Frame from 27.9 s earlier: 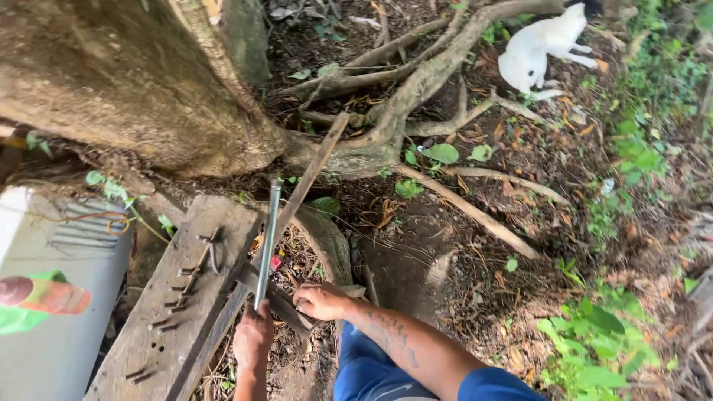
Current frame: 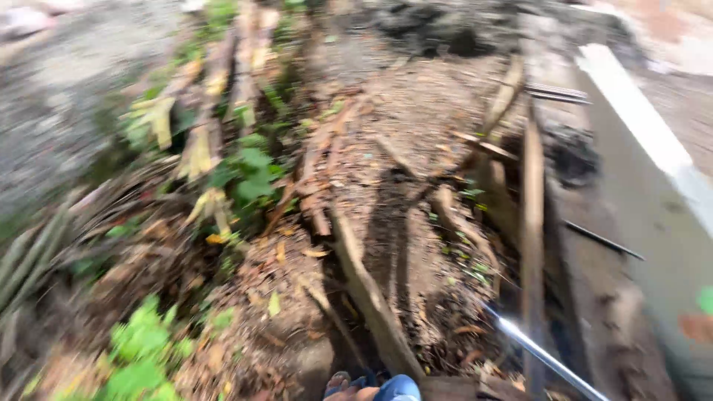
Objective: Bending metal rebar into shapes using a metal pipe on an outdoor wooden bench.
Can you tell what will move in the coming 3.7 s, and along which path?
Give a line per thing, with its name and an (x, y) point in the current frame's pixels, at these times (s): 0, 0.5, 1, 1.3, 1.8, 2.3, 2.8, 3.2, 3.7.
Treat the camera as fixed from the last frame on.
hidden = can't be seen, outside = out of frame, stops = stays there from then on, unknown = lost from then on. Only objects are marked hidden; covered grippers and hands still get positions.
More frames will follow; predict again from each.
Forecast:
shiny metal pipe: hidden (594, 396) outside outside outside outside outside outside outside
short rebar piece: hidden (622, 376) (631, 387) (655, 395) outside outside outside stops

